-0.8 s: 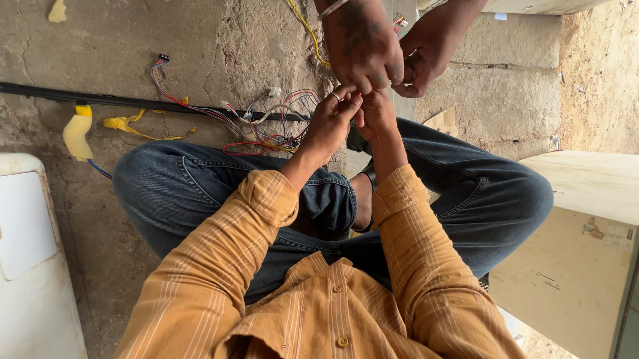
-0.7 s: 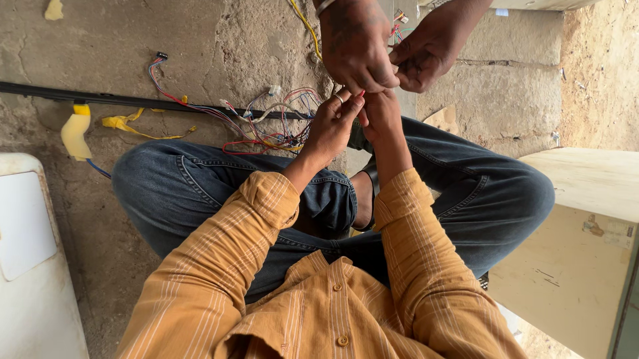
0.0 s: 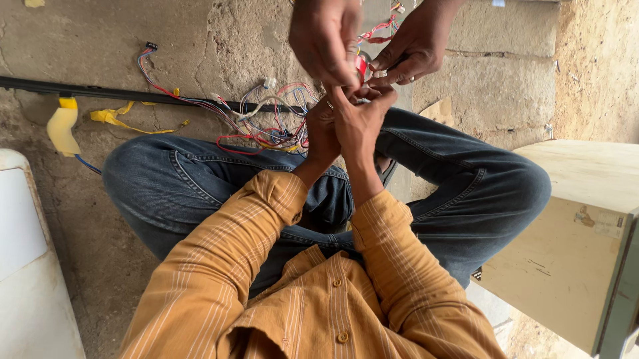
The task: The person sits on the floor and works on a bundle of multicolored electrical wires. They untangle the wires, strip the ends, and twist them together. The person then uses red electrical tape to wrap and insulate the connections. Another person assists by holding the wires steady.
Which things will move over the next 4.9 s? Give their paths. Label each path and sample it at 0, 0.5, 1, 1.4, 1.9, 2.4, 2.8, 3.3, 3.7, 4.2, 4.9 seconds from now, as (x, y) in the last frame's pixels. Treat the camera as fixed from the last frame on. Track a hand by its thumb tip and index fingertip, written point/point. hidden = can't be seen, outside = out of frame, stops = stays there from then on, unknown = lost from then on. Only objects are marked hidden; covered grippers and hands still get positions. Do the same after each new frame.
red electrical tape roll: (360, 69) (382, 104) (372, 112) (381, 123) (368, 120) (338, 84) (369, 128) (376, 130) (374, 146) (370, 127) (363, 95)
bundle of multicolored wires: (282, 118) (273, 122) (273, 123) (270, 125) (271, 121) (275, 123) stops
left hand: (357, 114)/(357, 98) (348, 100)/(364, 82) (353, 100)/(357, 100) (360, 98)/(361, 90) (355, 89)/(351, 109) (355, 99)/(368, 76) (355, 131)/(377, 122) (357, 138)/(363, 128) (345, 143)/(359, 131) (361, 120)/(349, 118) (348, 136)/(372, 124)
right hand: (333, 82)/(376, 85) (368, 101)/(367, 99) (361, 108)/(371, 92) (376, 122)/(387, 106) (359, 121)/(363, 117) (357, 102)/(347, 103) (404, 103)/(377, 109) (375, 117)/(367, 113) (374, 122)/(367, 118) (364, 119)/(359, 117) (375, 103)/(357, 99)

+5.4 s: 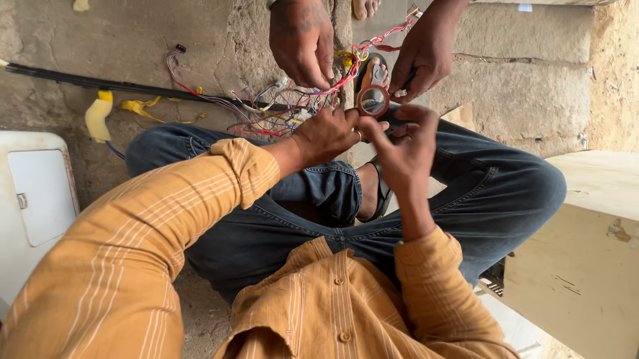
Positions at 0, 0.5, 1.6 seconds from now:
red electrical tape roll: (373, 101) (360, 125) (366, 196)
left hand: (349, 135)/(344, 134) (345, 114)/(344, 68) (365, 111)/(355, 89)
right hand: (372, 119)/(401, 107) (388, 151)/(394, 144) (371, 203)/(363, 217)

